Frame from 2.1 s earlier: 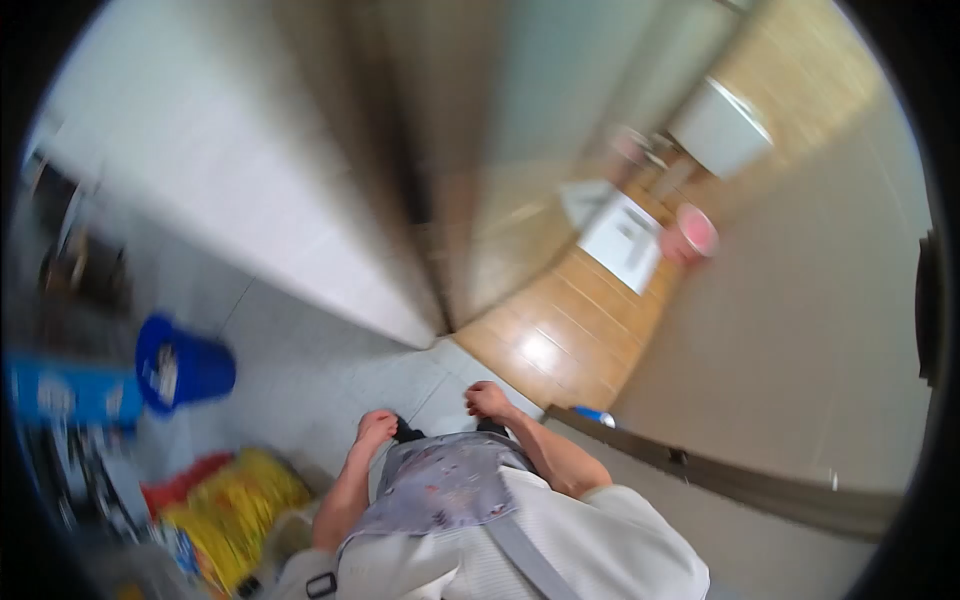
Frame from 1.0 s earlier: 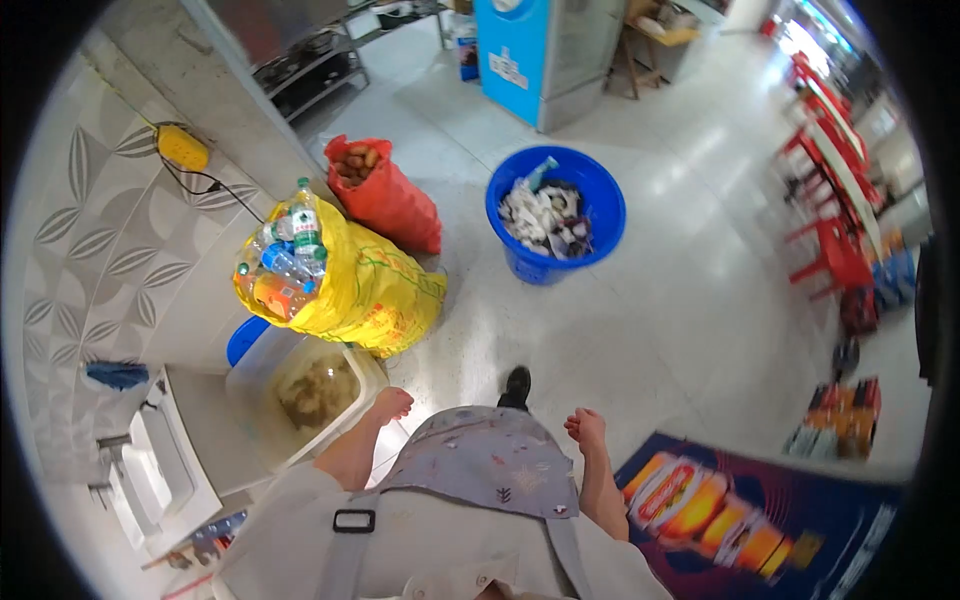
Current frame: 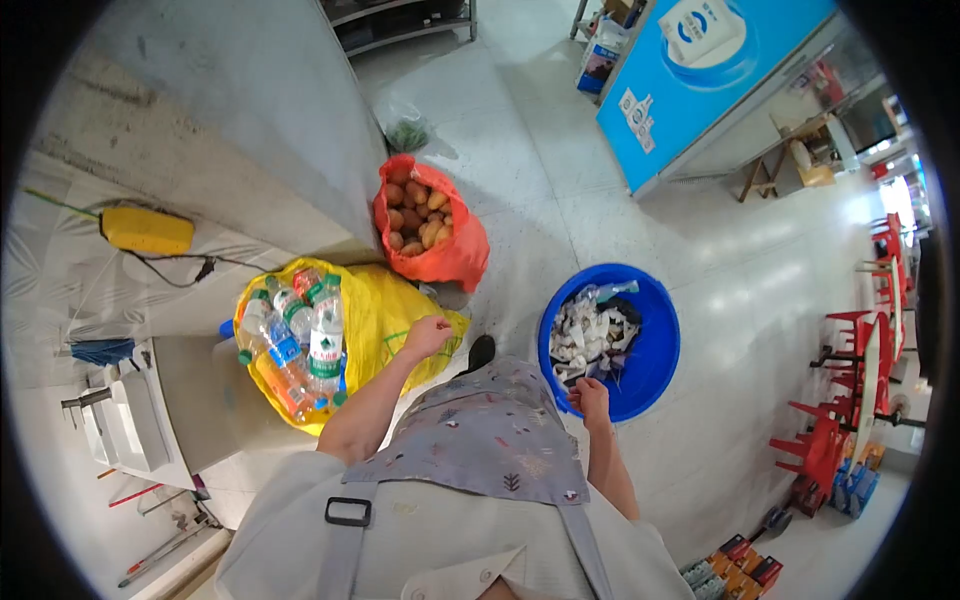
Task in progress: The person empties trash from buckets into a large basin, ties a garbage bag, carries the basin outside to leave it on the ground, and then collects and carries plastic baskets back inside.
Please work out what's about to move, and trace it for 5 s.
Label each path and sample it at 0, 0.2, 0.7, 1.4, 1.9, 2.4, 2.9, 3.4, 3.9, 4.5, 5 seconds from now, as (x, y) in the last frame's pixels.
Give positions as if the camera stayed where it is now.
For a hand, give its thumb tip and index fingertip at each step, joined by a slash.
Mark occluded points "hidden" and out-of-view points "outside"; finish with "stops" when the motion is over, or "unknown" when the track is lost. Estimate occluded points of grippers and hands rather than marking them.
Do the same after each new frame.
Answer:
left hand: (452, 332)/(449, 327) (466, 297)/(464, 294) (512, 181)/(508, 186) (476, 91)/(476, 93) outside outside outside outside outside outside outside
right hand: (578, 379)/(574, 380) (580, 329)/(575, 332) (587, 162)/(586, 169) (576, 46)/(575, 50) outside outside outside outside outside outside outside

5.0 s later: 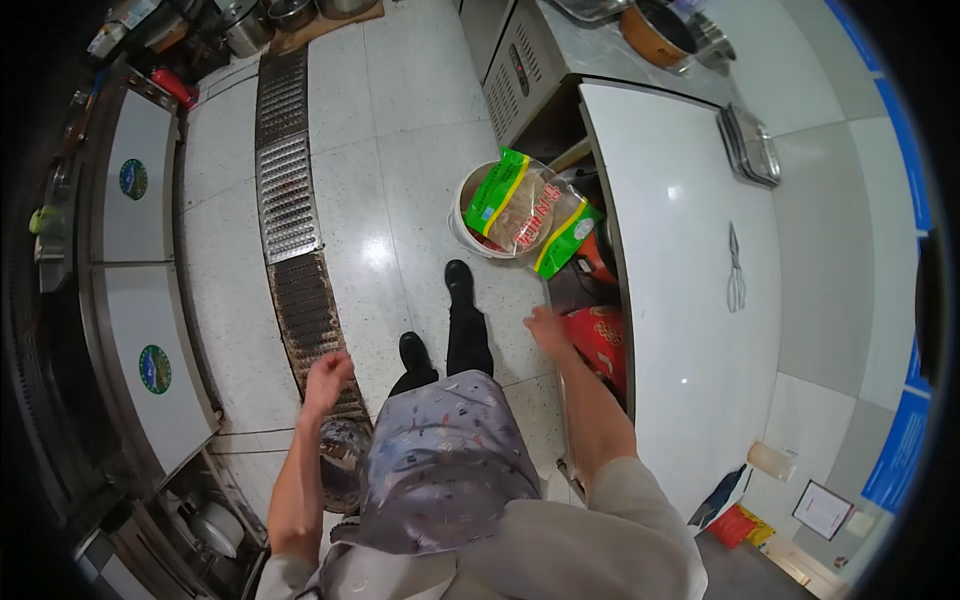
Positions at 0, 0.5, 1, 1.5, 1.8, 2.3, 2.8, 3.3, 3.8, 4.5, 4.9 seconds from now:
white bucket with green label: (495, 213) (495, 213) (495, 213) (500, 216) (501, 218) (496, 349) (506, 508) (528, 567) (572, 584) (640, 560) (679, 530)
green and clear plastic food bag: (531, 211) (517, 200) (508, 214) (510, 214) (509, 213) (522, 363) (516, 556) outside outside (656, 594) (702, 567)
left hand: (347, 362)/(349, 367) (371, 448)/(371, 453) (389, 389)/(391, 397) (372, 363)/(371, 371) (330, 353)/(331, 360) (329, 296)/(326, 300) (506, 510)/(496, 496) (532, 581)/(521, 572) (578, 593)/(571, 588) (639, 577)/(635, 573) (682, 544)/(678, 541)
right hand: (523, 320)/(533, 310) (499, 199)/(520, 185) (469, 198)/(478, 198) (486, 231)/(483, 234) (486, 236)/(488, 235) (487, 389)/(479, 388) (479, 547)/(473, 538) (508, 598)/(501, 590) outside outside (692, 576)/(690, 574)

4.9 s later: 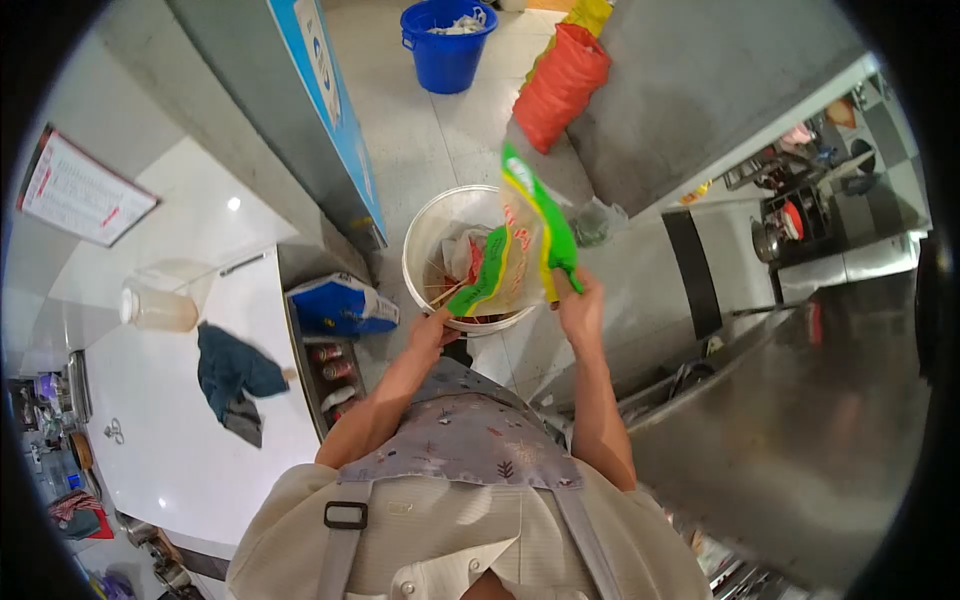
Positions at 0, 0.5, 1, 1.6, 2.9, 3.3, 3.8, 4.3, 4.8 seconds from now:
white bucket with green label: (474, 259) (440, 250) (368, 365) (324, 254) (427, 112) (442, 108) (475, 94) (489, 85) (496, 90)
green and clear plastic food bag: (518, 243) (561, 214) (485, 345) (484, 162) stops
left hand: (447, 309)/(450, 310) (417, 305)/(420, 305) (365, 413)/(366, 408) (321, 308)/(323, 306) (440, 119)/(429, 111) (424, 132)/(417, 141) (497, 91)/(491, 92) (513, 82)/(509, 81) (537, 86)/(531, 85)
right hand: (556, 271)/(551, 275) (638, 272)/(638, 257) (555, 385)/(563, 366) (492, 214)/(491, 219) (465, 121)/(472, 100) (475, 110)/(484, 95) (505, 105)/(510, 112) (521, 103)/(523, 110) (532, 114)/(527, 117)

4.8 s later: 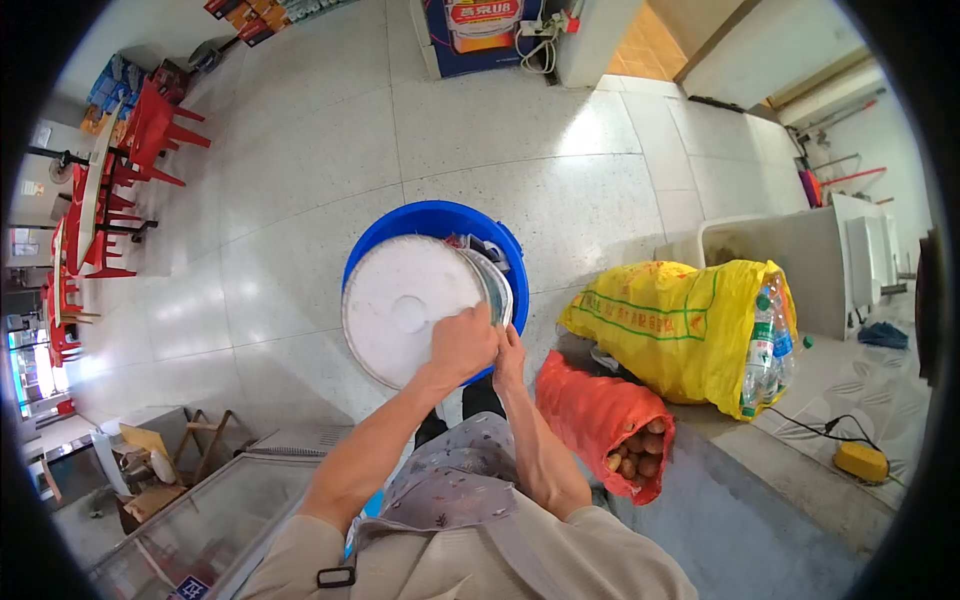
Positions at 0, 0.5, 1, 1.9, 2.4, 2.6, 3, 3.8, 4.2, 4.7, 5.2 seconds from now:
white bucket with green label: (426, 307) (433, 291) (430, 291) (359, 346) (355, 397) (352, 386) (332, 369) (336, 350) (350, 289) (541, 162) (612, 190)
left hand: (492, 327)/(482, 324) (473, 322)/(461, 322) (465, 337)/(455, 333) (285, 459)/(284, 465) (287, 495)/(291, 496) (283, 491)/(298, 493) (262, 473)/(281, 460) (232, 465)/(242, 445) (223, 436)/(234, 406) (360, 360)/(342, 347) (402, 412)/(400, 411)
right hand: (499, 322)/(494, 317) (494, 338)/(494, 334) (492, 351)/(493, 341) (356, 416)/(358, 385) (301, 481)/(288, 463) (281, 509)/(264, 494) (268, 563)/(247, 553) (272, 578)/(255, 572) (242, 586)/(226, 579) (683, 177)/(669, 155) (638, 139)/(639, 152)

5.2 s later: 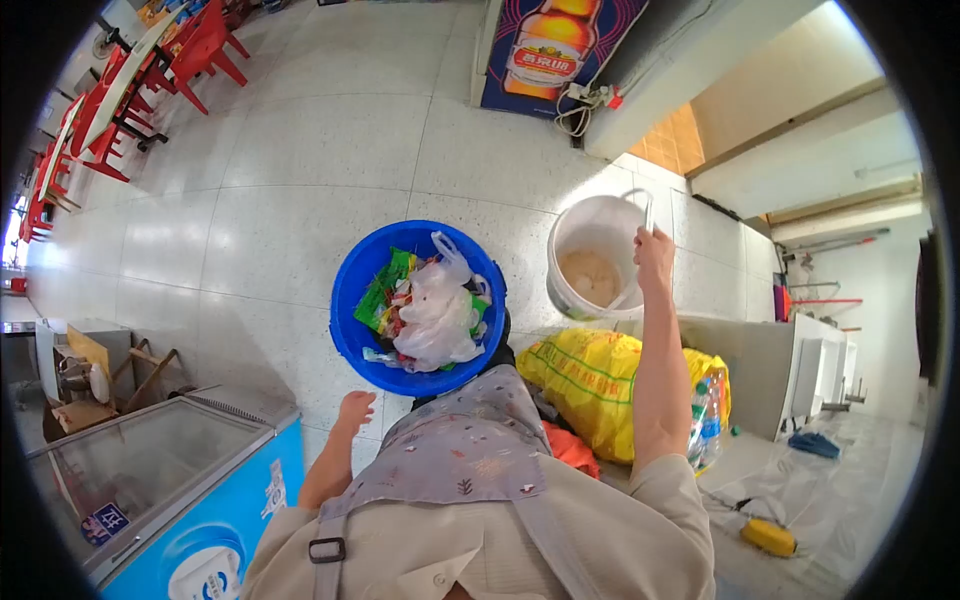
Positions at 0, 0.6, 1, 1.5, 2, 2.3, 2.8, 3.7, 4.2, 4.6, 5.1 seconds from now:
white bucket with green label: (600, 258) (582, 219) (578, 163) (571, 151) (571, 151) (571, 151) hidden hidden hidden hidden hidden
left hand: (374, 395)/(370, 395) (451, 344)/(449, 353) (477, 332)/(472, 342) (463, 393)/(461, 398) (357, 525)/(363, 520) (365, 583)/(370, 579) (393, 587)/(397, 585) outside outside outside outside
right hand: (641, 229)/(639, 238) (617, 164)/(612, 168) (607, 132)/(597, 138) (534, 211)/(534, 207) (398, 418)/(407, 414) (321, 479)/(323, 472) (288, 526)/(292, 523) outside outside outside outside

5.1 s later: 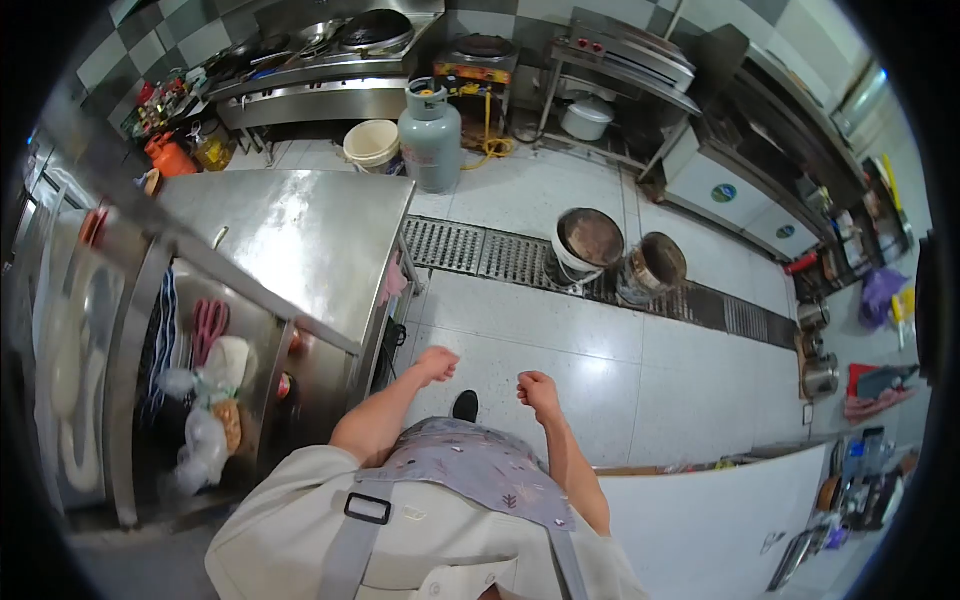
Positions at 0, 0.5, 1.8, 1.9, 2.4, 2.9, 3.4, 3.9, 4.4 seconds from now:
cream bucket of food scraps: (375, 148) (375, 148) (375, 148) (375, 148) (373, 144) (358, 165) (392, 169) (451, 180) (450, 210)
left hand: (458, 360)/(455, 364) (475, 191)/(475, 198) (340, 117)/(346, 119) (336, 117)/(343, 119) (329, 138)/(342, 134) (326, 129)/(340, 126) (341, 116)/(349, 120) (466, 134)/(470, 142) (452, 176)/(452, 185)
right hand: (520, 376)/(517, 379) (535, 213)/(535, 218) (376, 109)/(377, 112) (371, 113)/(372, 115) (367, 128)/(370, 132) (362, 127)/(365, 132) (396, 114)/(401, 118) (458, 120)/(458, 124) (420, 156)/(422, 153)

